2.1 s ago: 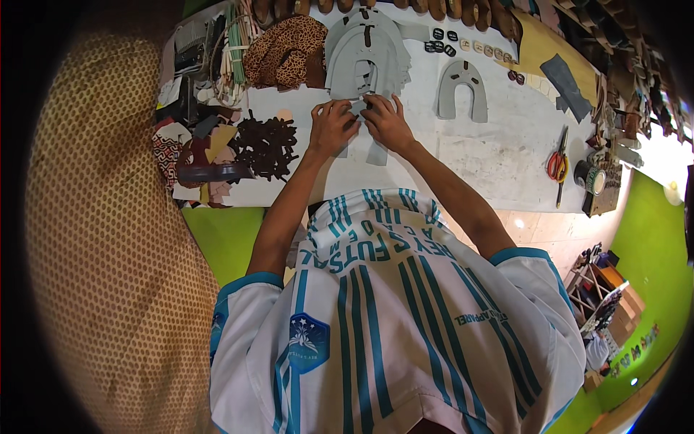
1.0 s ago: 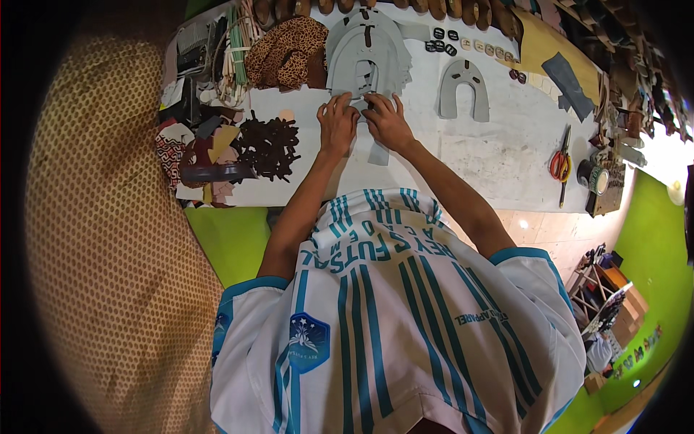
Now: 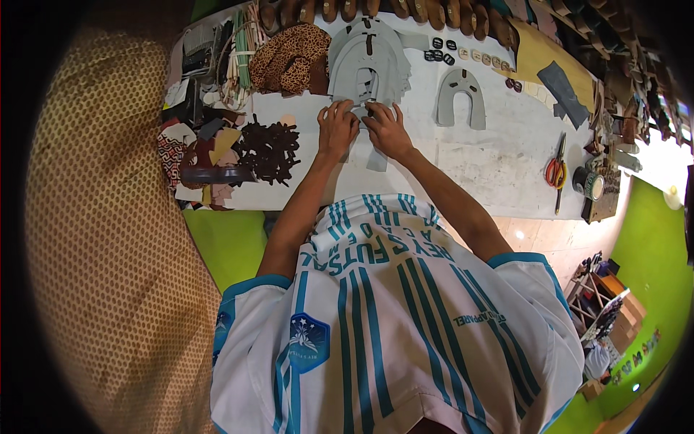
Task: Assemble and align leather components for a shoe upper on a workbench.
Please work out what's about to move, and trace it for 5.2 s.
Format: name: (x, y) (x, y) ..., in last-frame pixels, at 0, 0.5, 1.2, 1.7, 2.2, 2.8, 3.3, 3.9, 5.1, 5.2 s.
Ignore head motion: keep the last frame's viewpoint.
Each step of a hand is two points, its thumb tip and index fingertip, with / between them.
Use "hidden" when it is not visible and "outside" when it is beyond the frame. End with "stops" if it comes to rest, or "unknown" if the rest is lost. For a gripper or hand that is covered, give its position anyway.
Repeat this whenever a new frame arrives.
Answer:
grey U-shaped leather shoe upper with dark tab: (360, 117) (361, 117) (365, 117) (367, 139) (364, 198) (363, 198) (362, 199) (369, 186) (378, 157) (371, 145)
left hand: (356, 121)/(352, 119) (356, 124)/(353, 119) (355, 126)/(353, 115) (352, 148)/(354, 144) (349, 177)/(348, 181) (361, 177)/(361, 171) unknown
right hand: (371, 129)/(365, 120) (369, 126)/(366, 119) (377, 126)/(374, 117) (381, 148)/(372, 137) (387, 196)/(377, 182) (379, 197)/(381, 194) (381, 189)/(383, 184) (388, 184)/(393, 177) (386, 166)/(384, 152) (387, 167)/(385, 151)

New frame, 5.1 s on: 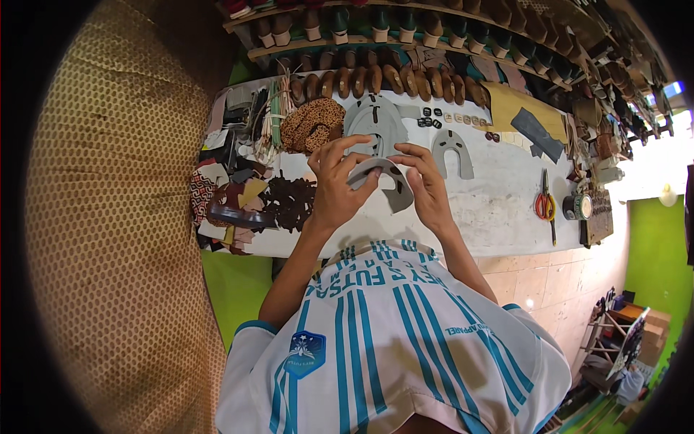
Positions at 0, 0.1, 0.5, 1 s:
grey U-shaped leather shoe upper with dark tab: (387, 174) (382, 166) (381, 167) (386, 205)
left hand: (376, 177)/(371, 167) (372, 171)/(365, 161) (370, 175)/(363, 165) (378, 210)/(372, 201)
right hand: (393, 178)/(391, 170) (394, 181)/(391, 171) (395, 176)/(395, 170) (397, 208)/(398, 205)

